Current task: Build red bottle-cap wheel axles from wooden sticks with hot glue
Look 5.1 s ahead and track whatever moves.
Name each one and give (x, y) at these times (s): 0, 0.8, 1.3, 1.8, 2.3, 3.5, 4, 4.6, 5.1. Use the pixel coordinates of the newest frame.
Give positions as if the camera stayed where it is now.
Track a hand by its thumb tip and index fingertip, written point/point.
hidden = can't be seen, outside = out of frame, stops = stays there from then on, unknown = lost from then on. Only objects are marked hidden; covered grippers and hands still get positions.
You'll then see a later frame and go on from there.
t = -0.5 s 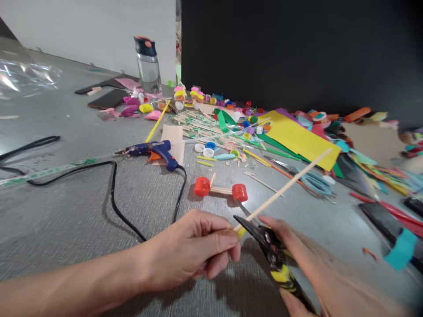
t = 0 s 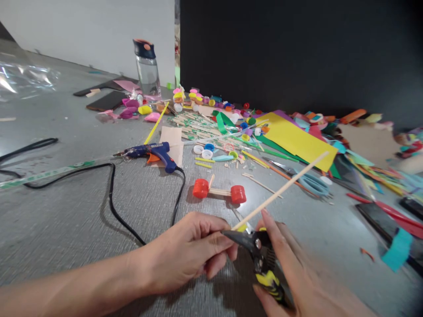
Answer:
long wooden stick: (280, 191) (292, 182) (290, 189) (281, 189) (283, 196) (278, 170) (278, 183) (272, 179) (262, 179)
yellow and black snips: (264, 267) (289, 264) (289, 264) (286, 262) (288, 259) hidden (294, 220) stops
short yellow straw piece: (241, 229) (241, 230) (243, 234) (242, 235) (238, 237) (238, 218) (241, 224) (232, 237) (230, 241)
left hand: (239, 233)/(233, 263) (244, 231)/(242, 264) (242, 237)/(243, 271) (242, 240)/(251, 265) (236, 239)/(252, 260) (231, 220)/(224, 246) (243, 227)/(244, 252) (237, 234)/(246, 258) (235, 232)/(240, 257)
right hand: (267, 269)/(271, 213) (292, 294)/(263, 234) (293, 288)/(264, 234) (290, 284)/(264, 230) (285, 273)/(263, 228) unknown

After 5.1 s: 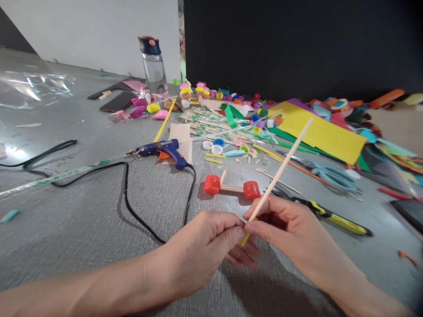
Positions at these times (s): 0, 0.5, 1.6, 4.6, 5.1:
long wooden stick: (280, 173) (284, 172) (286, 177) (280, 181) (277, 186)
yellow and black snips: (317, 218) (317, 218) (317, 218) (311, 256) (311, 256)
left hand: (251, 229)/(256, 255) (248, 237)/(261, 249) (262, 235)/(274, 255) (258, 237)/(255, 262) (257, 238)/(252, 262)
right hand: (240, 222)/(248, 230) (241, 220)/(248, 229) (250, 215)/(256, 228) (332, 285)/(304, 235) (326, 280)/(295, 236)

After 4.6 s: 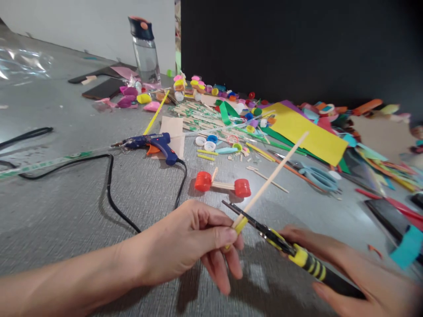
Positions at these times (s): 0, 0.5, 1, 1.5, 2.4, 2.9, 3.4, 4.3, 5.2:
long wooden stick: (270, 180) (267, 185) (258, 186) (293, 173) (286, 223) (288, 230) (282, 226) (282, 221) (276, 184)
yellow and black snips: (294, 253) (294, 253) (285, 252) (292, 241) (306, 220) stops
short yellow straw piece: (237, 230) (236, 232) (232, 231) (241, 220) (233, 217) (231, 218) (236, 225) (250, 180) (250, 180)
short wooden stick piece: hidden hidden hidden hidden hidden hidden hidden (233, 215) (226, 204)
left hand: (246, 235)/(241, 260) (245, 237)/(239, 260) (249, 233)/(236, 256) (239, 224)/(235, 251) (221, 228)/(223, 234) (212, 229)/(211, 240) (229, 219)/(228, 230) (236, 220)/(231, 235) (238, 212)/(227, 224)
right hand: (311, 279)/(289, 232) (306, 274)/(281, 233) (301, 271)/(273, 236) unknown

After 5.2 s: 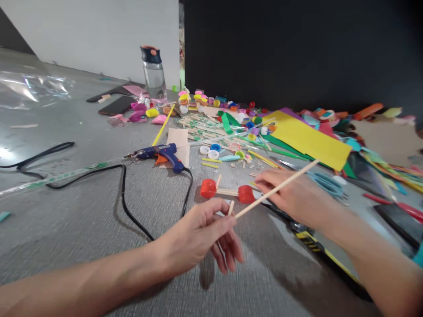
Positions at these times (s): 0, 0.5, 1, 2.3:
long wooden stick: (276, 188) (266, 181) (260, 186) (264, 186)
short wooden stick piece: (231, 209) (240, 212) (239, 217) (239, 216)
left hand: (241, 216)/(232, 227) (244, 221)/(252, 242) (246, 224)/(252, 249) (246, 226)/(250, 247)
right hand: (256, 187)/(255, 191) (246, 203)/(248, 218) (242, 208)/(242, 220) (251, 207)/(248, 213)

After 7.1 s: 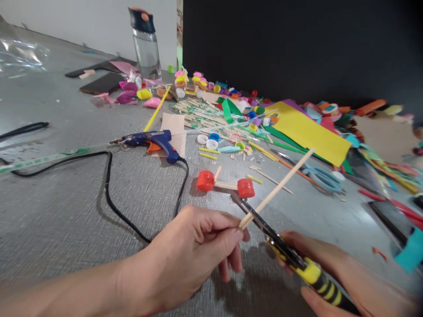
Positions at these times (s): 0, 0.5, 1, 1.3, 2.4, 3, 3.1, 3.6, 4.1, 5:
long wooden stick: (278, 188) (267, 191) (283, 189) (293, 199) (287, 223) (287, 223) (286, 224) (281, 221) (285, 228) (270, 225)
yellow and black snips: hidden (291, 261) (321, 234) (321, 228) stops
short wooden stick piece: (245, 220) (240, 222) (244, 218) (244, 220) (236, 209) (237, 208) (237, 209) (233, 208) (235, 210) (238, 215)
left hand: (245, 233)/(245, 262) (247, 233)/(244, 262) (249, 231)/(253, 255) (242, 229)/(247, 248) (228, 215)/(224, 244) (231, 213)/(221, 232) (231, 215)/(221, 232) (227, 214)/(220, 230) (235, 219)/(223, 243) (247, 223)/(240, 244)

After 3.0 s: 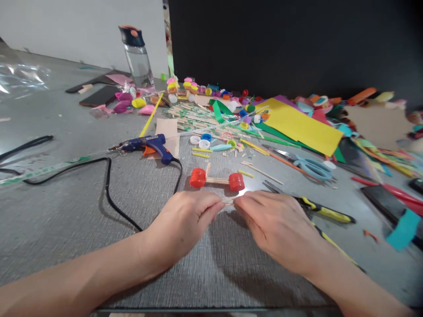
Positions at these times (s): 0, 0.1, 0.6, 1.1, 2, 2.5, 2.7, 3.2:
long wooden stick: (271, 210) (271, 211) (267, 210) (268, 214) (254, 213) (252, 208) (253, 208) (253, 191)
left hand: (221, 206)/(213, 223) (221, 207)/(213, 223) (218, 207)/(212, 222) (223, 210)/(213, 232) (233, 213)/(228, 232) (238, 213)/(232, 236) (238, 217)/(229, 238) (235, 210)/(231, 226)
right hand: (245, 208)/(240, 217) (245, 208)/(240, 218) (242, 209)/(241, 221) (243, 211)/(244, 224) (234, 219)/(236, 224) (246, 215)/(241, 220) (245, 210)/(241, 217) (251, 198)/(247, 186)

